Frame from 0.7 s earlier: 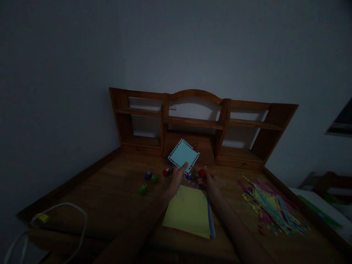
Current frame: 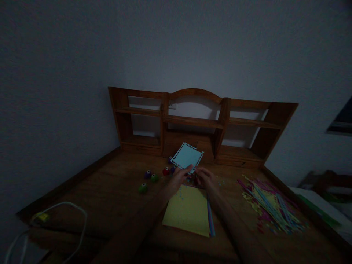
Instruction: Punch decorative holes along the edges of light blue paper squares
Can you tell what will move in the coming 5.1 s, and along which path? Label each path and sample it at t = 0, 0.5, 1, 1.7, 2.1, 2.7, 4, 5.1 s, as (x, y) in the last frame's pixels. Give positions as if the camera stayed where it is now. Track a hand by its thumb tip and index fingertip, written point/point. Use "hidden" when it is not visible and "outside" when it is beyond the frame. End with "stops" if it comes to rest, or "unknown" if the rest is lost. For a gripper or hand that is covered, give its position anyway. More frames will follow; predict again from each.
light blue paper square with punched edges: (187, 158) (199, 167) (192, 162) (190, 162) (189, 162) (188, 162) (201, 159) (169, 152)
left hand: (192, 166)/(192, 164) (187, 162)/(186, 168) (191, 171)/(191, 178) (190, 174)/(192, 179) (191, 174)/(192, 179) (192, 174)/(193, 179) (197, 172)/(197, 180) (176, 157)/(179, 162)
right hand: (198, 170)/(195, 172) (198, 170)/(197, 170) (195, 173)/(195, 173) (195, 174)/(195, 174) (195, 173)/(195, 174) (196, 172)/(196, 173) (208, 166)/(208, 163) (217, 168)/(214, 167)

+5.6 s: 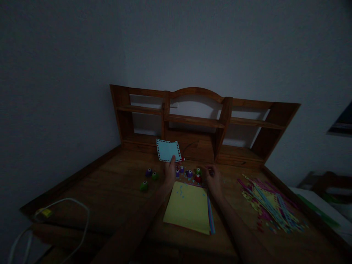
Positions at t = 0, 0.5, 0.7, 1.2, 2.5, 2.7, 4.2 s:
light blue paper square with punched edges: (169, 151) (164, 152) hidden hidden (173, 149) (173, 149) (178, 152)
purple craft punch: (211, 172) (208, 172) (208, 172) (209, 173) (209, 173) (210, 173) (199, 165)

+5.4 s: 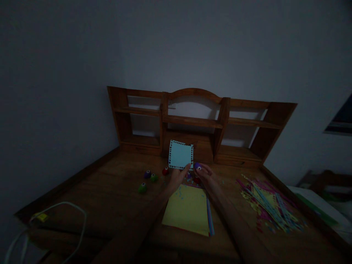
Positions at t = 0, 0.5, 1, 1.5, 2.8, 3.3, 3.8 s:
light blue paper square with punched edges: hidden (181, 154) (181, 154) (182, 155) (185, 158) (187, 159) (189, 160)
purple craft punch: (198, 167) (197, 167) (200, 168) (202, 167) (199, 174) (198, 175) (197, 177)
right hand: (199, 171)/(200, 165) (198, 171)/(198, 165) (201, 170)/(201, 165) (204, 167)/(201, 165) (201, 167)/(196, 179) (200, 169)/(198, 181) (198, 170)/(198, 181)

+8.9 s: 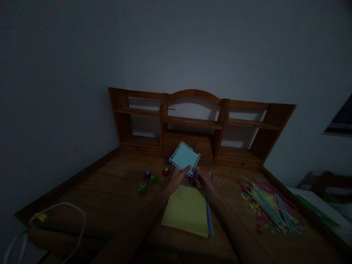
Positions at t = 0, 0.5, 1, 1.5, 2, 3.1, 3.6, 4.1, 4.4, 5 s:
light blue paper square with punched edges: (185, 158) (186, 158) (189, 160) (189, 161) (189, 161) (187, 158) (182, 154) (183, 154) (191, 158) (194, 160)
purple craft punch: (196, 175) (195, 176) (194, 176) (193, 177) (194, 177) (193, 175) (199, 175) (206, 174) stops
left hand: (191, 166)/(191, 166) (191, 167)/(191, 168) (193, 169)/(193, 171) (193, 170)/(191, 174) (193, 169)/(193, 171) (192, 168)/(193, 169) (188, 163)/(187, 166) (190, 164)/(189, 168) (191, 167)/(191, 174) (192, 167)/(192, 176)
right hand: (198, 169)/(194, 175) (196, 171)/(193, 173) (195, 172)/(191, 179) (195, 171)/(192, 179) (195, 172)/(192, 176) (194, 172)/(191, 174) (200, 168)/(195, 178) (203, 168)/(201, 174) (209, 169)/(210, 170) (203, 173)/(204, 174)

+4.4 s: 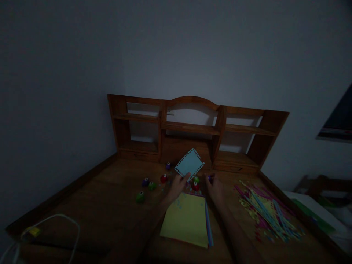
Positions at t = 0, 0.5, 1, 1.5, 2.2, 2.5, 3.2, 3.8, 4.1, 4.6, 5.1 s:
light blue paper square with punched edges: (190, 164) (193, 167) (199, 173) (189, 196) (186, 202) (186, 202) (187, 204) (186, 204) (186, 203) (185, 204) (186, 206)
left hand: (190, 174)/(190, 180) (190, 174)/(191, 182) (192, 177)/(193, 180) (182, 202)/(181, 210) (186, 227)/(185, 223) (185, 223)/(184, 223) (184, 221)/(183, 222) (183, 219)/(184, 218) (182, 220)/(191, 217) (178, 233)/(191, 224) (170, 241)/(182, 226)
right hand: (207, 175)/(209, 176) (202, 180)/(202, 180) (208, 179)/(207, 176) (194, 224)/(186, 214) (194, 223)/(191, 224) (195, 222)/(195, 223) (197, 220)/(195, 220) (197, 219)/(195, 218) (196, 220)/(190, 214) (202, 229)/(188, 220) (209, 230)/(196, 219)

